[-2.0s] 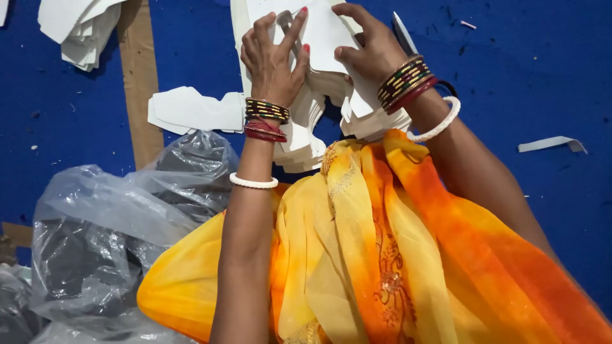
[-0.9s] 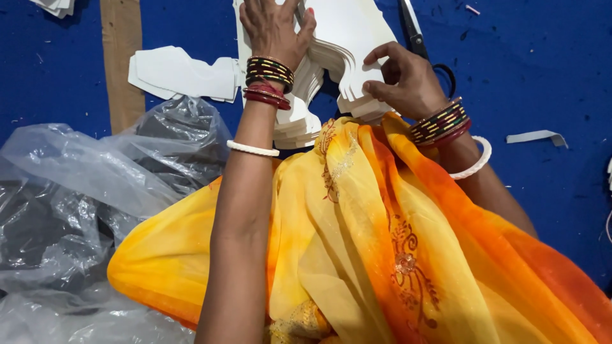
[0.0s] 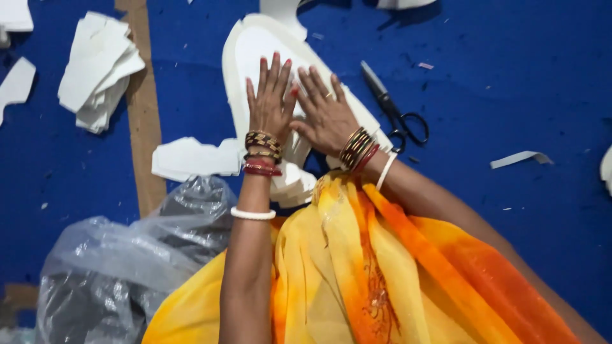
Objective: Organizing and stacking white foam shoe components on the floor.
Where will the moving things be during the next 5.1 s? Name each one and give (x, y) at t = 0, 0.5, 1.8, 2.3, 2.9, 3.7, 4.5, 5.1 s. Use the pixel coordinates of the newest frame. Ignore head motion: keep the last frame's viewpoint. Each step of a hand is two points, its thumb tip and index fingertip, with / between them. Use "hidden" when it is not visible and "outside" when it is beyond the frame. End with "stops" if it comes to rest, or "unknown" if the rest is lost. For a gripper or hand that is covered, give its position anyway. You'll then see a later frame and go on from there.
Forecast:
pile of cream foam shoe uppers: hidden hidden outside outside outside (396, 71) stops
cream foam shoe upper with white toe patch: hidden hidden hidden hidden (473, 50) (421, 81) (209, 175) (237, 127)
right hand: (291, 124)/(295, 79) (351, 158)/(357, 113) outside unknown

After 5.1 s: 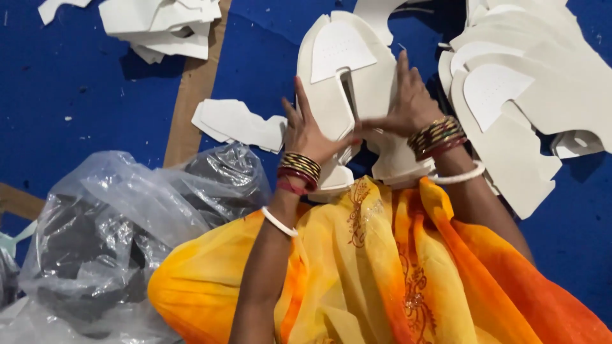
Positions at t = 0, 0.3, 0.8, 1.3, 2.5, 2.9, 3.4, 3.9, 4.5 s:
cream foam shoe upper with white toe patch: (349, 91) (351, 91) (350, 109) (335, 117) stops
small white foam side panel: (239, 124) (239, 124) (239, 124) (239, 124) (239, 124) (234, 116) (241, 115) (393, 66) (399, 110)
left hand: (357, 132)/(291, 75) (349, 143)/(302, 86) (321, 120)/(277, 88) (226, 115)/(184, 110) (210, 108)/(193, 106) (211, 123)/(204, 110) (220, 120)/(210, 110) (274, 106)/(259, 82) (342, 93)/(355, 63)
right hand: (361, 122)/(404, 56) (370, 143)/(400, 60) (391, 103)/(402, 94) (407, 101)/(429, 78) (325, 165)/(320, 139) (244, 145)/(239, 120) (249, 130)/(243, 114) (393, 75)/(400, 49) (400, 107)/(405, 95)

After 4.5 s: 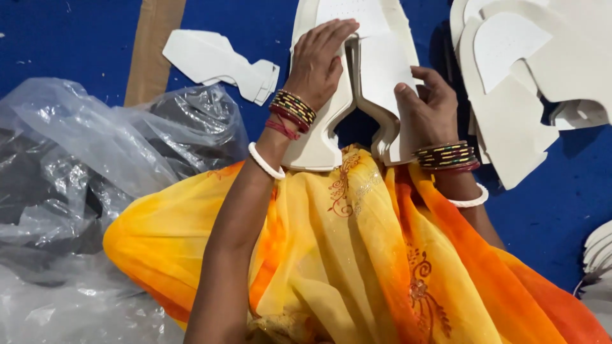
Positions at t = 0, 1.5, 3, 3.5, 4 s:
small white foam side panel: (392, 86) (373, 79) (380, 92) (391, 88) (398, 94)
left hand: (333, 59)/(354, 23) (341, 72)/(347, 35) unknown
right hand: (399, 86)/(406, 71) (386, 88)/(398, 69) (391, 137)/(394, 120) (394, 127)/(405, 109) (354, 118)/(387, 68)

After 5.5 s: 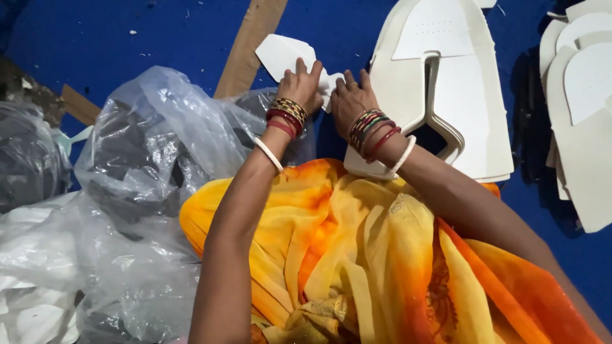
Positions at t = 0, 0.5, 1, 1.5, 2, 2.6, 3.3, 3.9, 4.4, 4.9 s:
small white foam side panel: (295, 65) (178, 14) (364, 90) (380, 102) (408, 109) (418, 113) (412, 114) (416, 108) (415, 113) (417, 116)
left hand: (319, 100)/(313, 66) (168, 20)/(176, 6) (311, 102)/(322, 74) (357, 98)/(358, 80) (389, 103)/(382, 72) (398, 106)/(395, 71) (396, 106)/(394, 72) (404, 105)/(399, 73) (391, 148)/(384, 93) (393, 155)/(384, 95)
right hand: (338, 112)/(335, 92) (324, 101)/(331, 90) (399, 46)/(382, 38) (438, 69)/(456, 24) (441, 73)/(449, 39) (444, 76)/(450, 45) (443, 78)/(445, 49) (429, 89)/(429, 57) unknown

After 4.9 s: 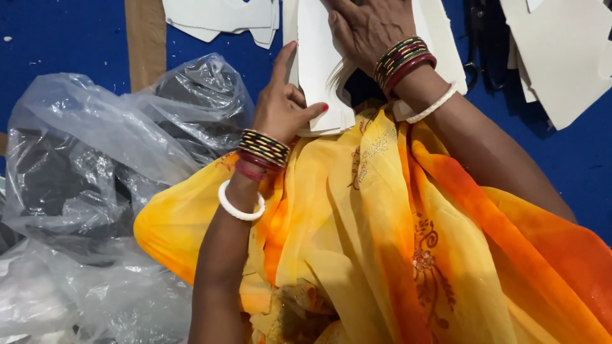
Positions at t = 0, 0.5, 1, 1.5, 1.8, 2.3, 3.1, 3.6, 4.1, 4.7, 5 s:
cream foam shoe upper with white toe patch: (564, 38) (564, 38) (564, 38) outside outside (237, 13) (322, 1) outside outside stops
small white foam side panel: (320, 62) (338, 27) (338, 27) (338, 27) (338, 27) hidden hidden hidden hidden hidden hidden
small white foam side panel: (220, 13) (220, 13) (220, 13) (220, 13) (220, 13) (220, 13) (220, 13) (220, 13) (220, 13) outside outside
left hand: (325, 107)/(292, 38) (367, 83)/(326, 25) (386, 110)/(356, 43) (374, 86)/(361, 33) (374, 95)/(377, 54) (287, 124)/(286, 95) (234, 35)/outside (327, 70)/(246, 8) (218, 30)/(194, 16) (210, 50)/(202, 39) (220, 55)/(191, 26)
right hand: (338, 13)/outside (335, 30)/outside outside outside outside outside (404, 21)/outside outside outside (220, 25)/outside outside

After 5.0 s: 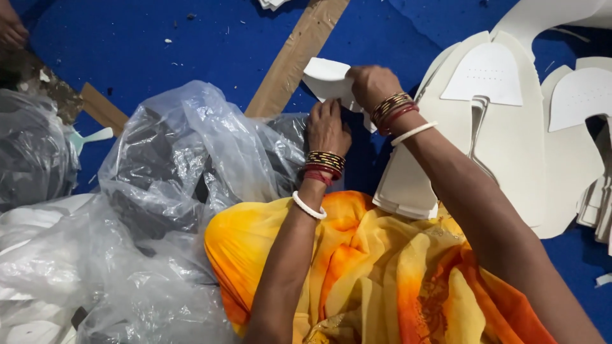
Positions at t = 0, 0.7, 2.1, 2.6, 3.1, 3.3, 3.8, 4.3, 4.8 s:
small white foam side panel: (335, 76) (518, 118) (500, 151) (512, 147) (508, 153) (509, 152) (512, 139) stops
left hand: (344, 126)/(338, 100) (371, 114)/(359, 90) (458, 118)/(492, 100) (482, 135)/(491, 101) (482, 129)/(484, 101) (485, 128)/(485, 100) (514, 136)/(528, 94) unknown
right hand: (357, 80)/(350, 73) (544, 147)/(561, 121) (516, 170)/(526, 156) (507, 181)/(545, 153) (511, 203)/(523, 182) (507, 202)/(524, 181) (455, 171)/(496, 132) (460, 178)/(507, 138) (460, 180)/(506, 139)

